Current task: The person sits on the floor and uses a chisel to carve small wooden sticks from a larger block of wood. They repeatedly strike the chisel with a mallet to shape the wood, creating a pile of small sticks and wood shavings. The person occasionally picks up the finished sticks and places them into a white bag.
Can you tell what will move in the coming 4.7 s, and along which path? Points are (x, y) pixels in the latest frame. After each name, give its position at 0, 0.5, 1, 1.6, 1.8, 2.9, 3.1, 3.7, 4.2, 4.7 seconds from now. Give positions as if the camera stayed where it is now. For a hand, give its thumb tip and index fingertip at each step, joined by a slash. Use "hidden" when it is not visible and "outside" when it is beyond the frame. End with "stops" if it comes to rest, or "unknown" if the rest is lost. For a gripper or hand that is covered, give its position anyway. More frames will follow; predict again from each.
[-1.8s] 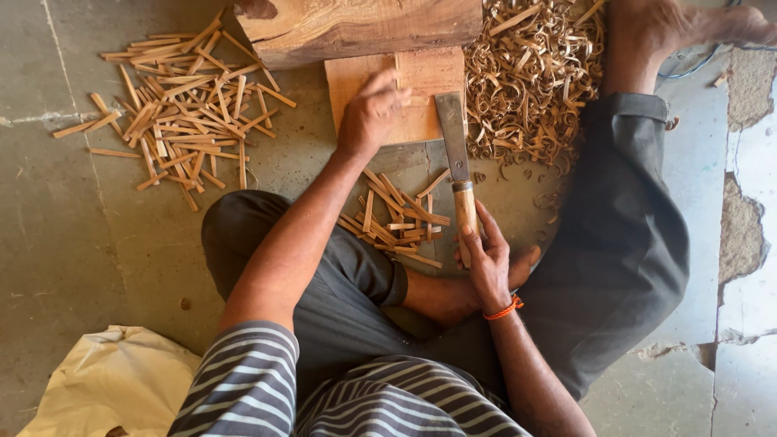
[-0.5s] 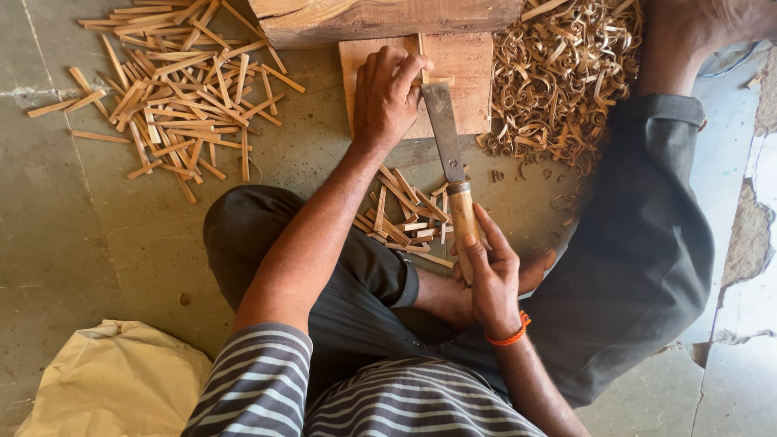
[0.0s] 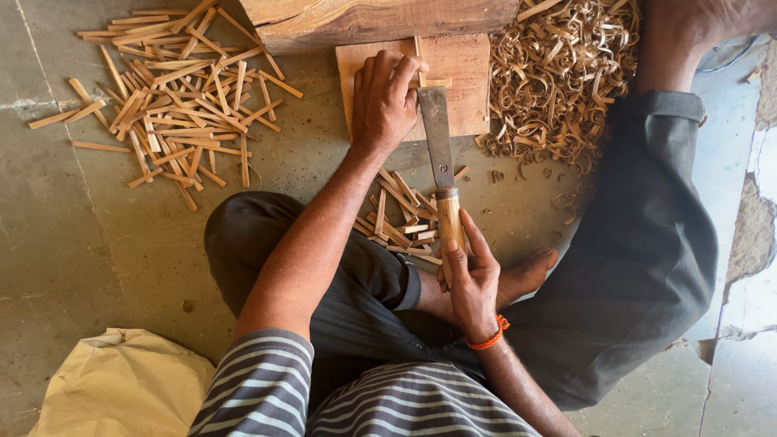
wide chisel with wooden handle: (446, 187) (452, 178) (488, 145) (477, 184) (463, 184) (445, 145) (443, 124) (489, 175) (465, 184) (459, 181)
left hand: (411, 89)/(419, 68) (412, 79)/(421, 86) (421, 86)/(418, 76) (423, 88)/(429, 78) (420, 85)/(427, 56) (415, 79)/(427, 83) (417, 74)/(426, 63) (430, 89)/(424, 70) (422, 87)/(420, 73) (420, 88)/(420, 69)
right hand: (449, 244)/(462, 212) (460, 231)/(471, 200) (488, 204)/(494, 173) (481, 245)/(495, 211) (469, 244)/(483, 210) (443, 196)/(459, 165) (454, 184)/(462, 154) (492, 237)/(505, 203) (472, 244)/(483, 209) (466, 241)/(479, 208)

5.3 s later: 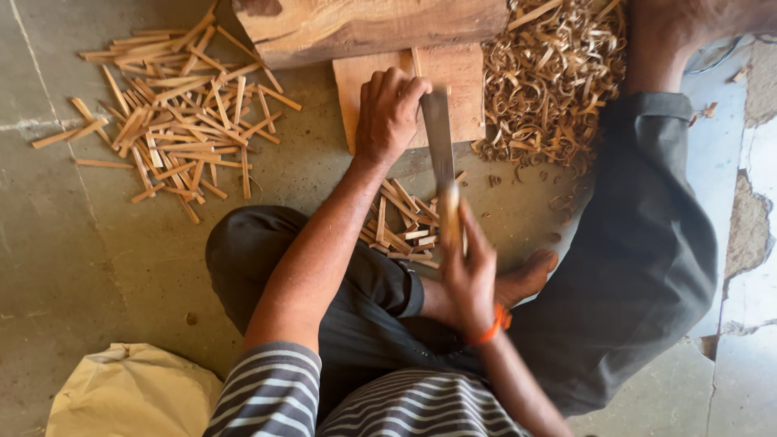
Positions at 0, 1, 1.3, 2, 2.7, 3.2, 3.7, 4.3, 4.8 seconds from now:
wide chisel with wooden handle: (447, 182) (502, 167) (461, 189) (457, 193) (445, 172) (445, 170) (511, 162) (453, 185) (444, 173)
left hand: (419, 94)/(424, 92) (431, 106)/(429, 88) (420, 100)/(418, 85) (418, 100)/(419, 85) (410, 95)/(419, 95) (415, 99)/(424, 91) (417, 99)/(420, 89) (414, 92)/(419, 94) (409, 97)/(423, 99)
right hand: (447, 231)/(461, 198) (498, 232)/(509, 199) (468, 248)/(478, 215) (462, 245)/(474, 215) (449, 213)/(462, 183) (448, 213)/(461, 183) (507, 217)/(511, 188) (461, 241)/(472, 209) (448, 207)/(461, 174)

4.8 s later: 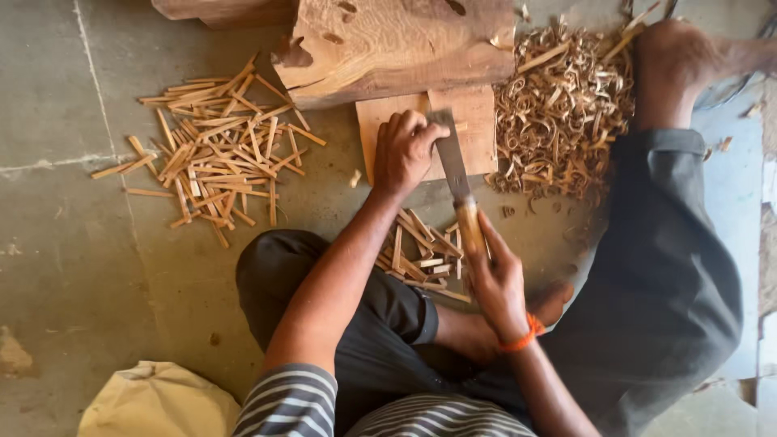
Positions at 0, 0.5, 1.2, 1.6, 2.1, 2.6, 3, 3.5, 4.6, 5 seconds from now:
wide chisel with wooden handle: (463, 198) (481, 181) (466, 193) (451, 173) (483, 176) (477, 214) (485, 215) (466, 213) (447, 168) (485, 193)
thin wooden stick: (431, 112) (434, 108) (432, 101) (430, 102) (431, 105) (422, 114) (426, 113) (432, 108) (420, 98) (428, 106)
left hand: (429, 124)/(442, 126) (436, 129)/(432, 119) (436, 123)/(440, 120) (428, 126)/(439, 115) (435, 115)/(431, 107) (417, 110)/(413, 95) (430, 139)/(429, 114) (429, 128)/(437, 123) (425, 129)/(430, 119) (430, 131)/(426, 123)
right hand: (467, 231)/(479, 199) (480, 237)/(491, 206) (472, 247)/(484, 214) (451, 217)/(464, 187) (490, 235)/(494, 204) (486, 263)/(492, 234) (490, 266)/(498, 237) (469, 264)/(482, 232) (454, 223)/(463, 195) (487, 246)/(498, 216)

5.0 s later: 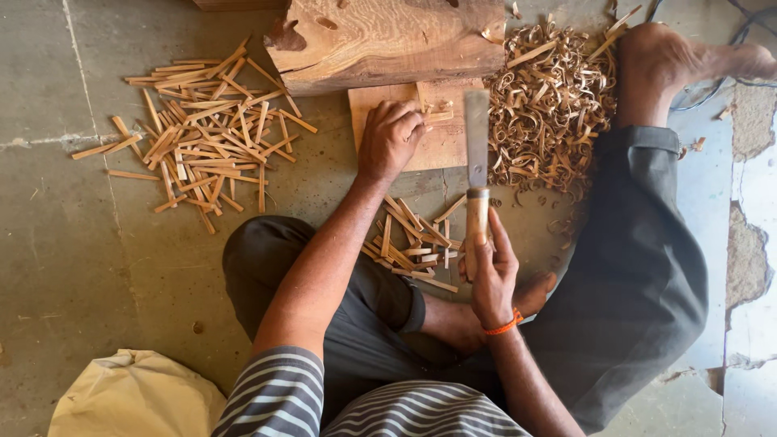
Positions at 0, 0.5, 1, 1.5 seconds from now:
wide chisel with wooden handle: (477, 187) (447, 185) (442, 163) (473, 208)
thin wooden stick: (421, 103) (417, 102) (416, 94) (291, 105)
left hand: (424, 128)/(420, 120) (422, 126)/(424, 115) (421, 122)/(420, 107) (329, 112)/(317, 104)
right hand: (479, 238)/(490, 209) (452, 233)/(464, 204) (453, 213)/(458, 188) (479, 254)/(485, 225)

